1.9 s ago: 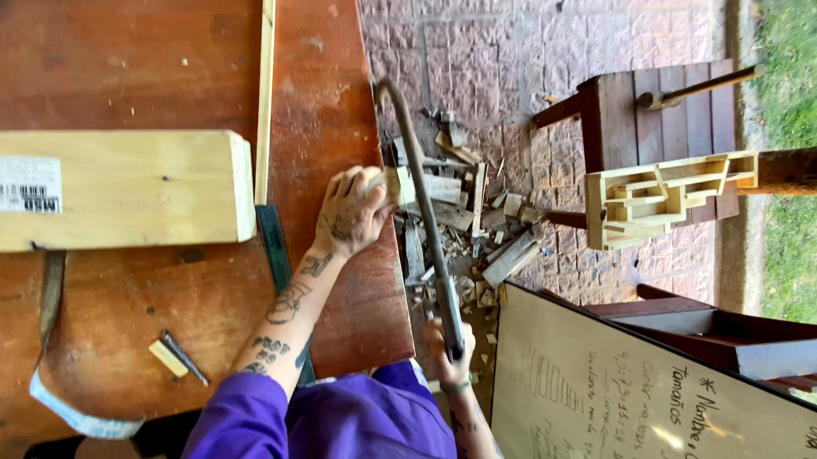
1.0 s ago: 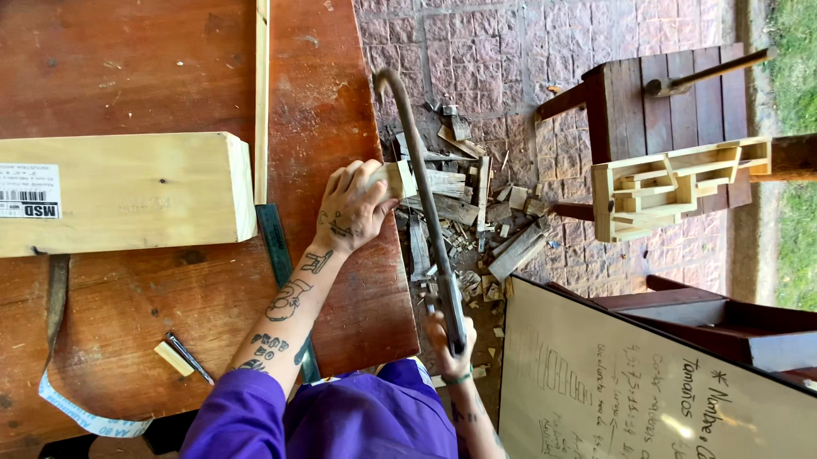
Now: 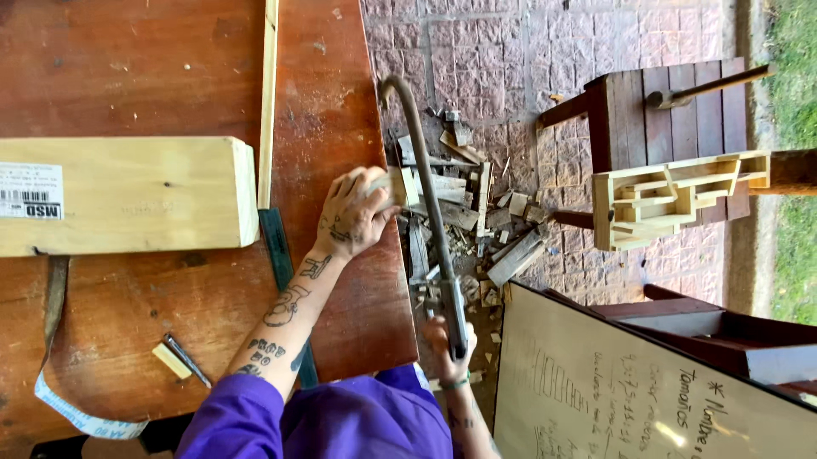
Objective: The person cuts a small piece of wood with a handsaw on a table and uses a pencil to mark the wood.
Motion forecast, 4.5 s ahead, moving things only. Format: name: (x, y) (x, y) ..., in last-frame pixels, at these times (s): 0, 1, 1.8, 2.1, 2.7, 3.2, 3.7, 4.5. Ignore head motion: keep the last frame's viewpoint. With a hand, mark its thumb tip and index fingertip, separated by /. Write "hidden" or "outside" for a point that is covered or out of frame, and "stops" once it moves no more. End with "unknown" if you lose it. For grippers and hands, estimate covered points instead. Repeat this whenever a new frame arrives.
metal-framed hacksaw: (433, 212) (415, 152) (434, 235) (414, 140) (418, 144) (413, 133) (414, 136) (443, 264)
right hand: (435, 326)/(434, 340) (416, 274)/(415, 296) (434, 343)/(431, 351) (417, 260)/(415, 281) (420, 263)/(414, 273) (415, 254)/(413, 275) (412, 263)/(412, 272) (438, 366)/(439, 369)

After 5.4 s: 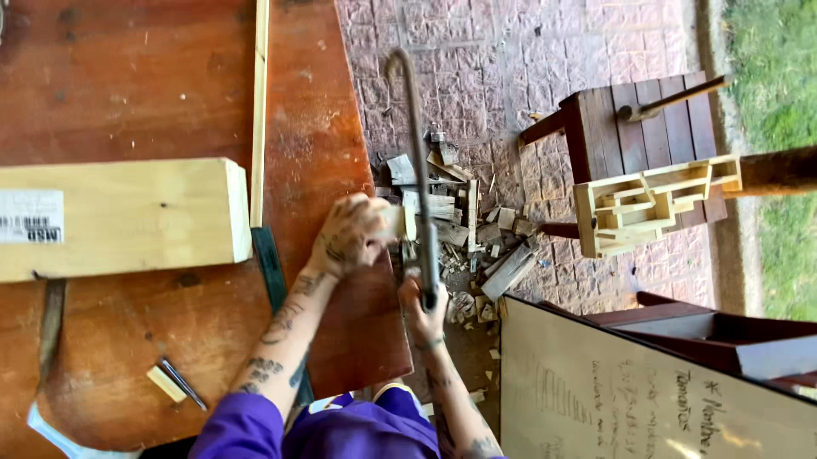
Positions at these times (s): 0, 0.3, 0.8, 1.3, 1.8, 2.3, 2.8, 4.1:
metal-framed hacksaw: (420, 179) (422, 182) (434, 168) (472, 173) (443, 235) (430, 229) (426, 231) (411, 207)
small pale wood block: (393, 223) (394, 222) (397, 213) (382, 210) stops
left hand: (393, 230)/(387, 219) (393, 236)/(383, 223) (398, 224)/(386, 215) (380, 226)/(368, 211) (374, 190)/(366, 196) (377, 191)/(367, 196) (384, 194)/(367, 197) (377, 187)/(365, 194)
right hand: (409, 282)/(409, 291) (416, 278)/(418, 299) (428, 266)/(437, 282) (462, 297)/(466, 309) (451, 355)/(458, 369) (437, 351)/(451, 377) (434, 354)/(451, 376) (408, 309)/(411, 333)

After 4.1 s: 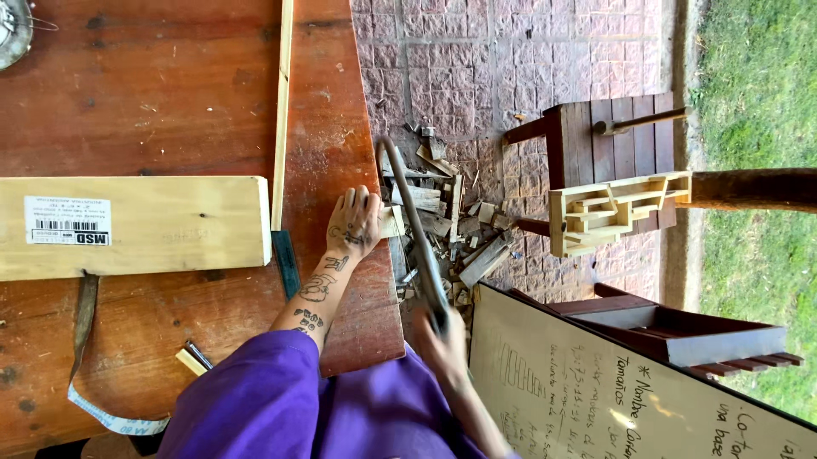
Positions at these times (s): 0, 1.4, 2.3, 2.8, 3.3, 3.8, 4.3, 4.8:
metal-framed hacksaw: (416, 229) (429, 247) (407, 174) (405, 179) (421, 218) (419, 236) (415, 204) (405, 177)
left hand: (382, 202)/(371, 208) (386, 210)/(376, 206) (387, 241)/(387, 217) (394, 235)/(387, 215) (393, 228)/(380, 199) (394, 237)/(380, 206) stops
right hand: (413, 314)/(415, 334) (415, 324)/(421, 347) (404, 245)/(407, 262) (401, 248)/(403, 268) (422, 307)/(429, 328) (418, 314)/(417, 332) (419, 279)/(423, 304) (406, 246)/(404, 258)

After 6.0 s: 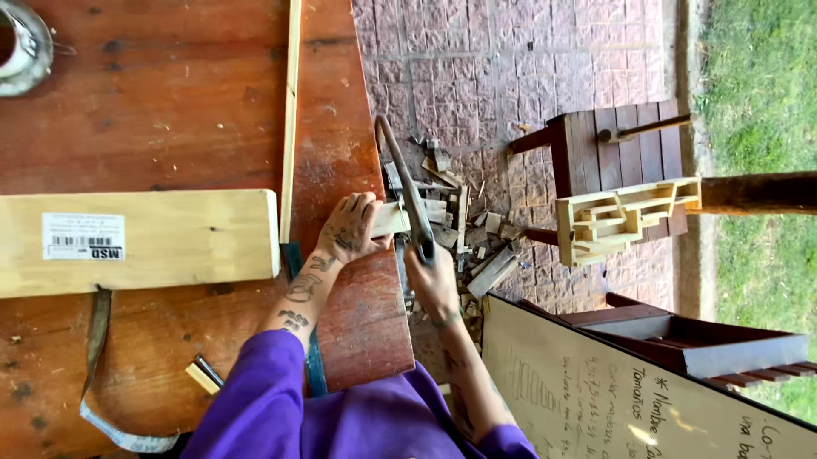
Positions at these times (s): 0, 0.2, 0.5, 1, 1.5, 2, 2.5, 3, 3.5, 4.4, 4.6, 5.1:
metal-framed hacksaw: (407, 186) (430, 236) (412, 197) (422, 222) (430, 232) (428, 269) (413, 265) (424, 251) (436, 284) (441, 300) (428, 246) (432, 280)
small pale wood block: (389, 219) (391, 221) (389, 219) (389, 212) (391, 211) (392, 260) (391, 276) (400, 282) stops
left hand: (389, 233)/(380, 203) (389, 233)/(380, 205) (390, 233)/(380, 202) (391, 230)/(377, 201) (390, 230)/(377, 201) (394, 275)/(378, 245) (404, 292)/(387, 259) (403, 294)/(395, 266) stops
right hand: (410, 257)/(413, 275) (429, 316)/(432, 330) (413, 268)/(418, 283) (418, 304)/(422, 324) (424, 317)/(429, 330) (431, 344)/(434, 362) (409, 341)/(413, 355) (419, 327)/(420, 340) (435, 362)/(438, 378) (436, 382)/(440, 398) (419, 311)/(422, 325) (431, 355)/(436, 374)

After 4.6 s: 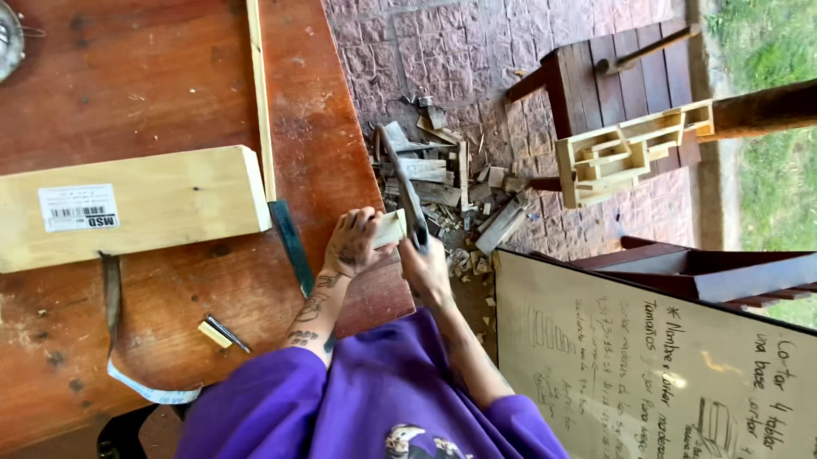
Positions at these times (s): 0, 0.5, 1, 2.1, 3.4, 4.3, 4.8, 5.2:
metal-framed hacksaw: (405, 187) (410, 218) (434, 263) (412, 227) (433, 245) (405, 195) (400, 191) (401, 181)
right hand: (405, 252)/(408, 266) (417, 290)/(423, 307) (439, 340)/(448, 360) (416, 300)/(425, 315) (434, 330)/(445, 346) (413, 270)/(417, 285) (403, 264)/(408, 274) (405, 254)/(410, 266)

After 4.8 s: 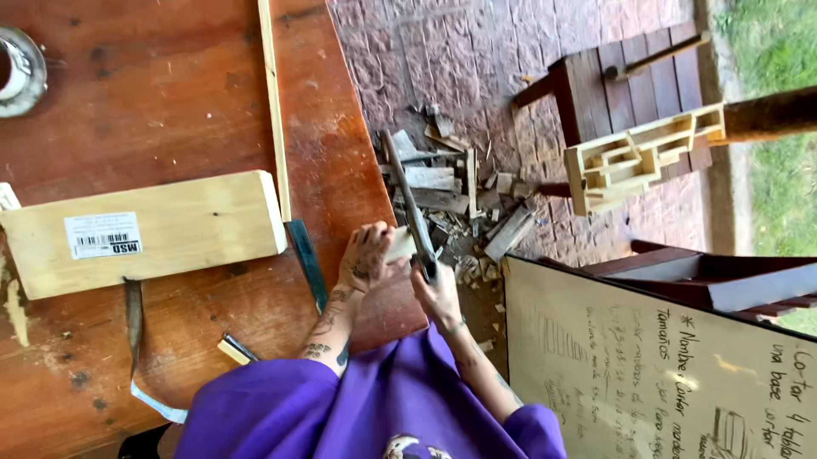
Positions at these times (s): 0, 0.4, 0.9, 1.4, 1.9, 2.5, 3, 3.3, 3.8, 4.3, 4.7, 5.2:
metal-framed hacksaw: (410, 204) (410, 194) (436, 242) (453, 275) (412, 197) (419, 243) (439, 248) (428, 252) (435, 256) (436, 264) (443, 273) (477, 254)
small pale wood block: (400, 245) (400, 239) (407, 235) (406, 234) (401, 238) (397, 248) (404, 239) (400, 240) (398, 242) (402, 243) (396, 243) (356, 234)
left hand: (405, 252)/(390, 221) (403, 247)/(391, 220) (408, 251)/(393, 222) (408, 252)/(393, 222) (408, 251)/(393, 222) (404, 254)/(388, 225) (403, 253)/(392, 228) (401, 257)/(388, 230) (394, 243)/(381, 232) (388, 262)/(387, 235) (386, 276)/(387, 241) (330, 248)/(353, 214)
right hand: (413, 276)/(418, 287) (415, 266)/(420, 278) (441, 323)/(446, 333) (456, 354)/(459, 370) (420, 278)/(425, 292) (433, 313)/(436, 321) (449, 325)/(454, 342) (439, 329)/(444, 341) (434, 323)/(445, 347) (433, 339)/(442, 364) (440, 368)/(449, 393) (462, 349)/(469, 369)

